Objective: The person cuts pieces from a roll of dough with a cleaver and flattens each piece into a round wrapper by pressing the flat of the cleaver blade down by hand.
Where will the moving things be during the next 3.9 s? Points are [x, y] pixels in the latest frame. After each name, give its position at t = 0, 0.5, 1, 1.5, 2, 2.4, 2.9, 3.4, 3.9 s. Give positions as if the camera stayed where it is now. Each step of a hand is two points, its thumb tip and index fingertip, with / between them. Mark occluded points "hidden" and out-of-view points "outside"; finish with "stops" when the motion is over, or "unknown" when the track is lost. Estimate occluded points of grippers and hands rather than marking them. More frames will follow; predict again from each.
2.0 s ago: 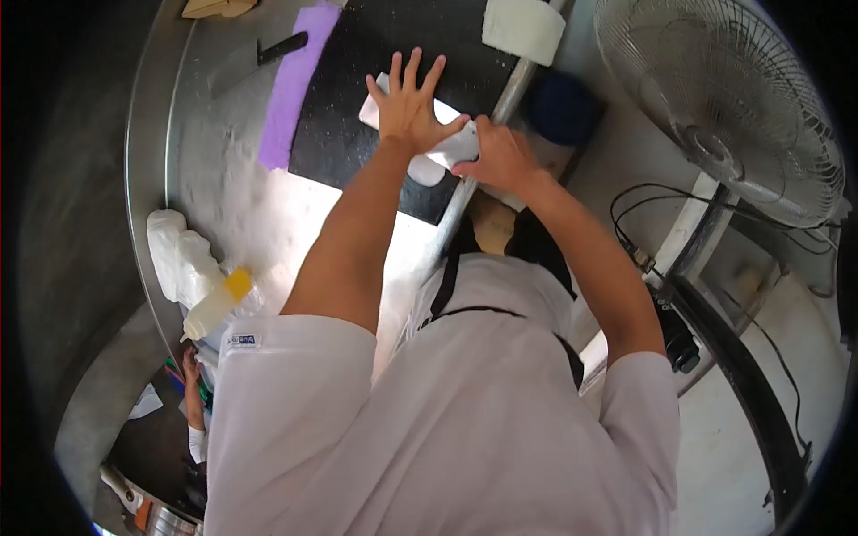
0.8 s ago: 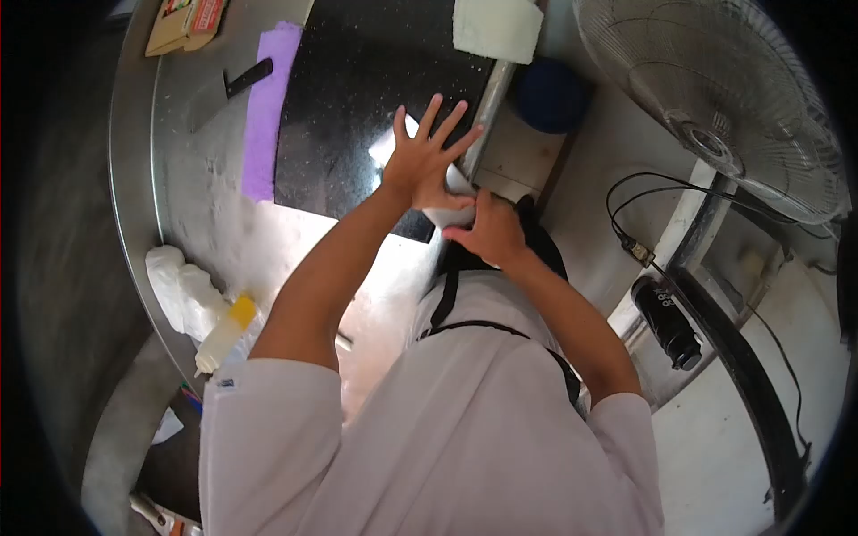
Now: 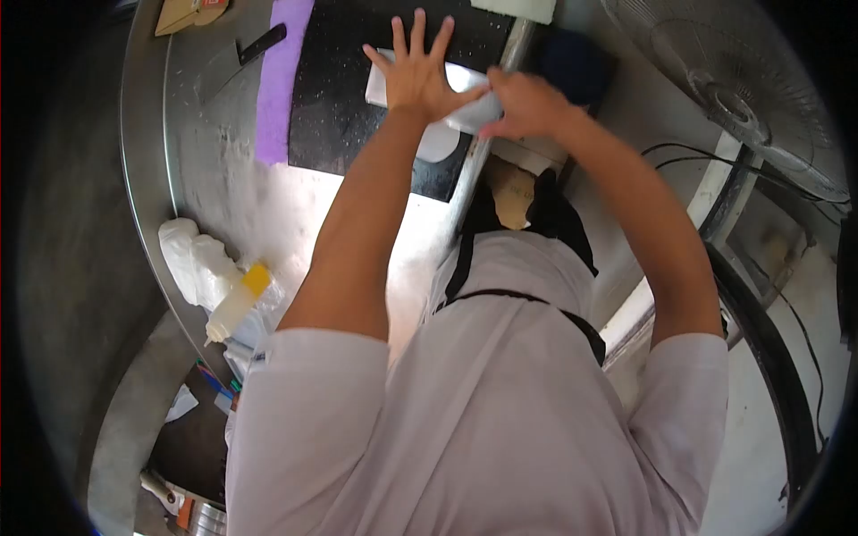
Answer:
green-handled cleaver: [449, 96] [453, 101] [462, 105] [464, 104] [452, 107] [449, 104] [476, 34] [438, 205] [477, 168]
white dough piece: [436, 141] [436, 141] [436, 141] [436, 141] [436, 141] [436, 141] [436, 141] [422, 152] [313, 140]
left hand: [485, 88]/[452, 20] [483, 95]/[460, 25] [488, 98]/[457, 29] [495, 102]/[476, 29] [465, 120]/[478, 49] [459, 113]/[484, 46] [431, 109]/[461, 75] [412, 133]/[416, 126] [304, 148]/[294, 141]
right hand: [487, 146]/[495, 97] [487, 143]/[498, 94] [499, 145]/[506, 97] [501, 140]/[508, 90] [487, 159]/[499, 110] [472, 150]/[496, 104] [492, 77]/[502, 43] [464, 240]/[474, 209] [494, 209]/[501, 192]

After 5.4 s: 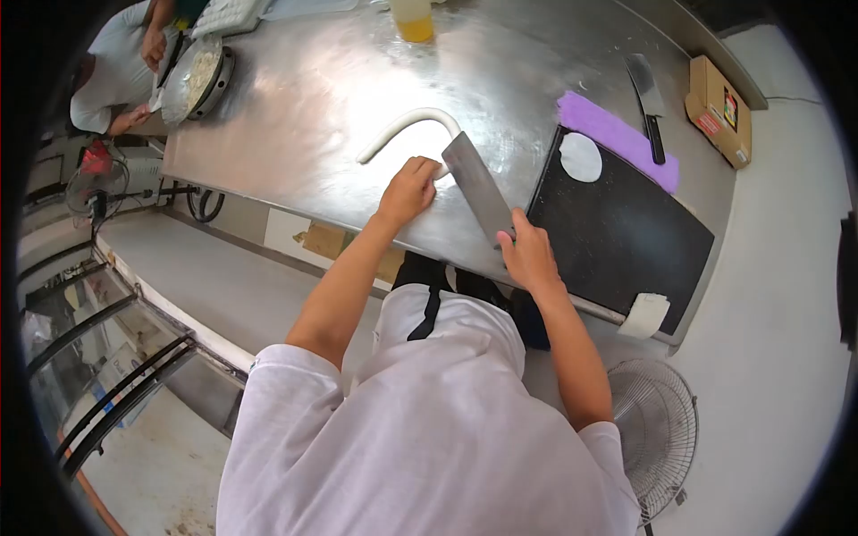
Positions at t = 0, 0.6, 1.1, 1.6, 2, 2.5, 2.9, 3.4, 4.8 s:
green-handled cleaver: [480, 192] [468, 182] [553, 376] [601, 363] [629, 323] [639, 318] [601, 357] [534, 348] [574, 282]
white dough piece: hidden [445, 158] [568, 283] hidden hidden hidden [574, 276] stops
left hand: [431, 179]/[437, 166] [443, 164]/[442, 154] [565, 277]/[576, 280] [597, 313]/[617, 294] [587, 323]/[617, 291] [590, 329]/[611, 300] [628, 308]/[641, 285] [653, 269]/[663, 233] [581, 302]/[624, 295]
right hand: [502, 235]/[512, 219] [466, 230]/[490, 216] [516, 378]/[523, 386] [573, 377]/[576, 377] [616, 334]/[610, 334] [625, 327]/[617, 330] [580, 359]/[565, 365] [514, 352]/[504, 358] [543, 297]/[566, 304]

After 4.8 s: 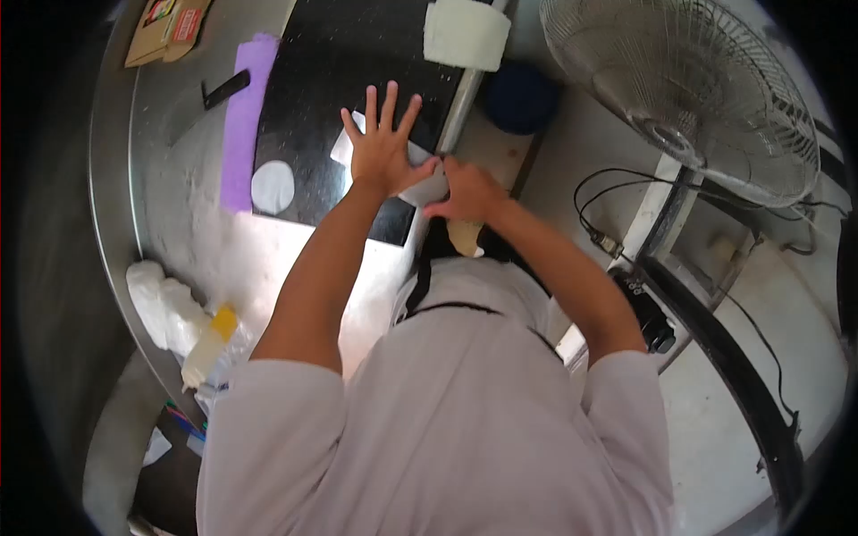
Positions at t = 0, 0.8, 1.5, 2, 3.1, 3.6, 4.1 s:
green-handled cleaver: [409, 172] [410, 140] [425, 132] [421, 113] [424, 139] [450, 139] [422, 212]
white dough piece: [400, 175] [400, 175] [400, 175] [400, 175] [400, 175] [400, 175] [368, 155]
left hand: [436, 156]/[420, 95] [437, 124]/[406, 62] [457, 130]/[439, 67] [450, 102]/[416, 37] [439, 133]/[441, 61] [395, 164]/[434, 141] [357, 147]/[359, 137]
right hand: [430, 211]/[446, 164] [439, 174]/[443, 132] [450, 178]/[460, 134] [451, 144]/[452, 95] [434, 184]/[453, 141] [443, 169]/[453, 131] [443, 258]/[454, 224]

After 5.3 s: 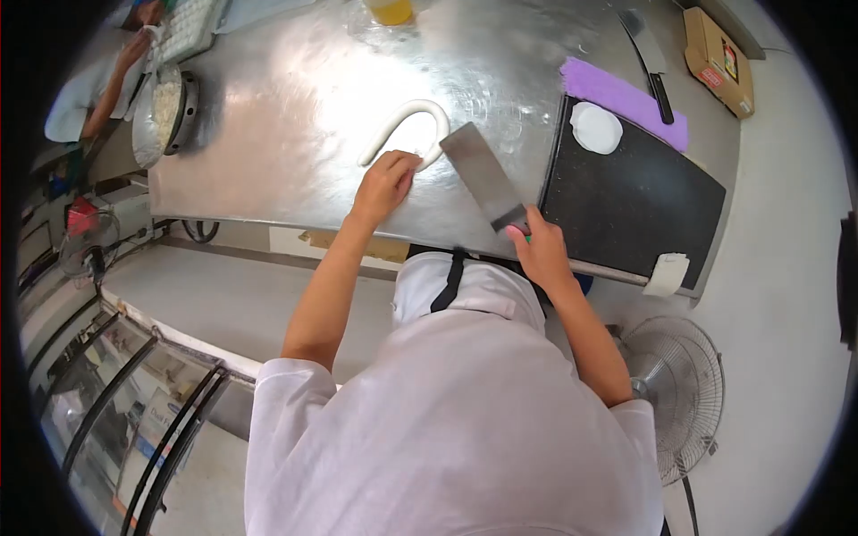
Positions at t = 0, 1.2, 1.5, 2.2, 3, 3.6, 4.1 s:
green-handled cleaver: [484, 181] [612, 319] [682, 310] [656, 275] [586, 298] [609, 246] [612, 251]
long white dough roll: [410, 107] [433, 111] stops
left hand: [412, 174]/[419, 162] [590, 237]/[615, 229] [628, 277]/[648, 246] [614, 288]/[633, 255] [675, 241]/[691, 198] [612, 258]/[651, 236] [608, 268]/[653, 263]
right hand: [511, 230]/[525, 217] [586, 332]/[588, 335] [657, 321]/[654, 317] [645, 285]/[640, 292] [568, 312]/[564, 313] [585, 273]/[605, 274] [585, 270]/[601, 276]

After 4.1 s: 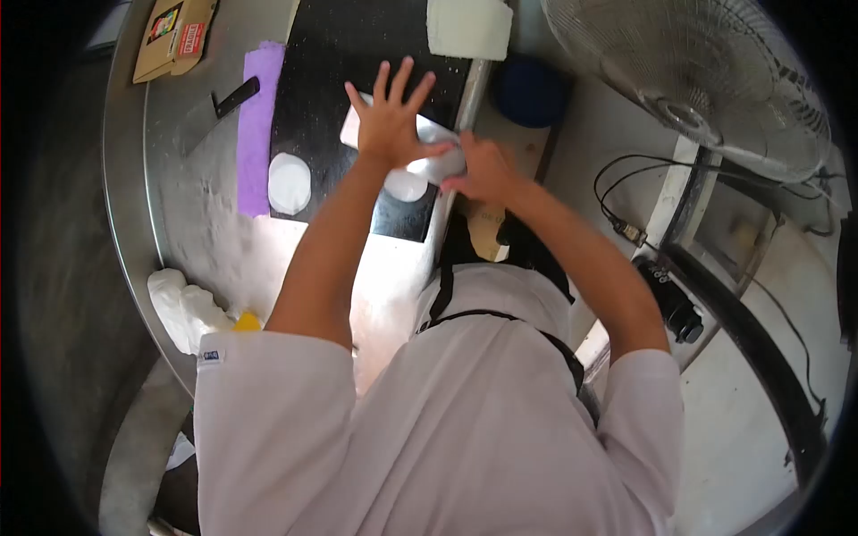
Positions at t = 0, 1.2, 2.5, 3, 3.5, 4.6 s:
green-handled cleaver: [420, 145] [433, 161] [430, 140] [419, 161] [434, 66] [439, 158]
white dough piece: [406, 185] [406, 185] [406, 185] [406, 185] [406, 185] [296, 126]
left hand: [448, 143]/[434, 73] [458, 155]/[431, 94] [454, 134]/[427, 69] [441, 161]/[426, 96] [415, 111]/[416, 58] [312, 126]/[291, 117]
right hand: [445, 183]/[464, 146] [468, 196]/[471, 149] [466, 175]/[468, 129] [449, 191]/[460, 148] [436, 88]/[449, 62] [482, 182]/[478, 162]

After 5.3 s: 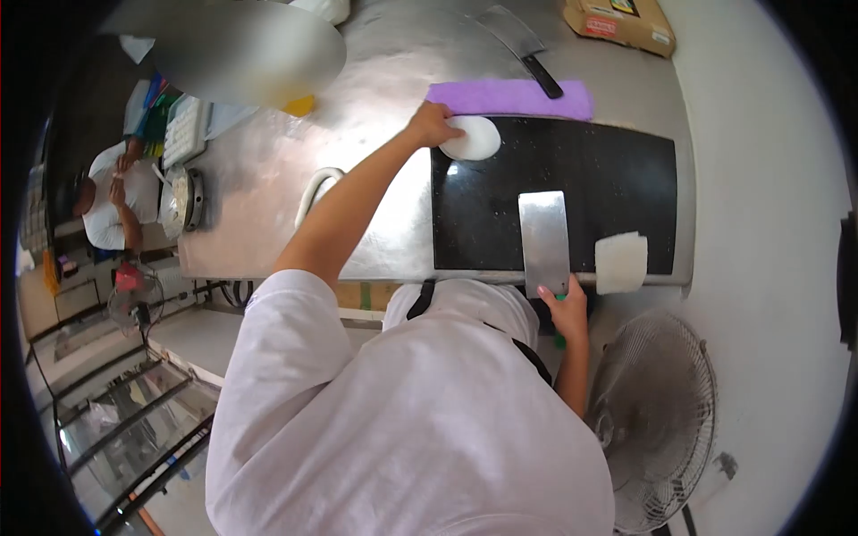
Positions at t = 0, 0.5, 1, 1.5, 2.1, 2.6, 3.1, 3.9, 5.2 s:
green-handled cleaver: [544, 247] [544, 232] [499, 222] [455, 213] [446, 216] [361, 226] [360, 229] [526, 334] [607, 329]
white dough piece: [472, 138] [463, 142] [315, 150] hidden hidden hidden hidden hidden hidden
white dough piece: hidden hidden hidden hidden hidden hidden [318, 217] [487, 242] [490, 225]
left hand: [462, 136]/[451, 119] [467, 130]/[468, 126] [329, 143]/[330, 128] [176, 184]/[182, 177] [344, 199]/[334, 189] [330, 238]/[327, 230] [320, 220]/[316, 217] [485, 240]/[513, 223] [534, 281]/[558, 240]
right hand: [542, 289]/[555, 278] [539, 275]/[551, 266] [484, 260]/[501, 254] [445, 252]/[460, 248] [454, 256]/[466, 247] [392, 247]/[396, 232] [365, 264]/[381, 248] [491, 350]/[500, 352] [572, 334]/[556, 335]

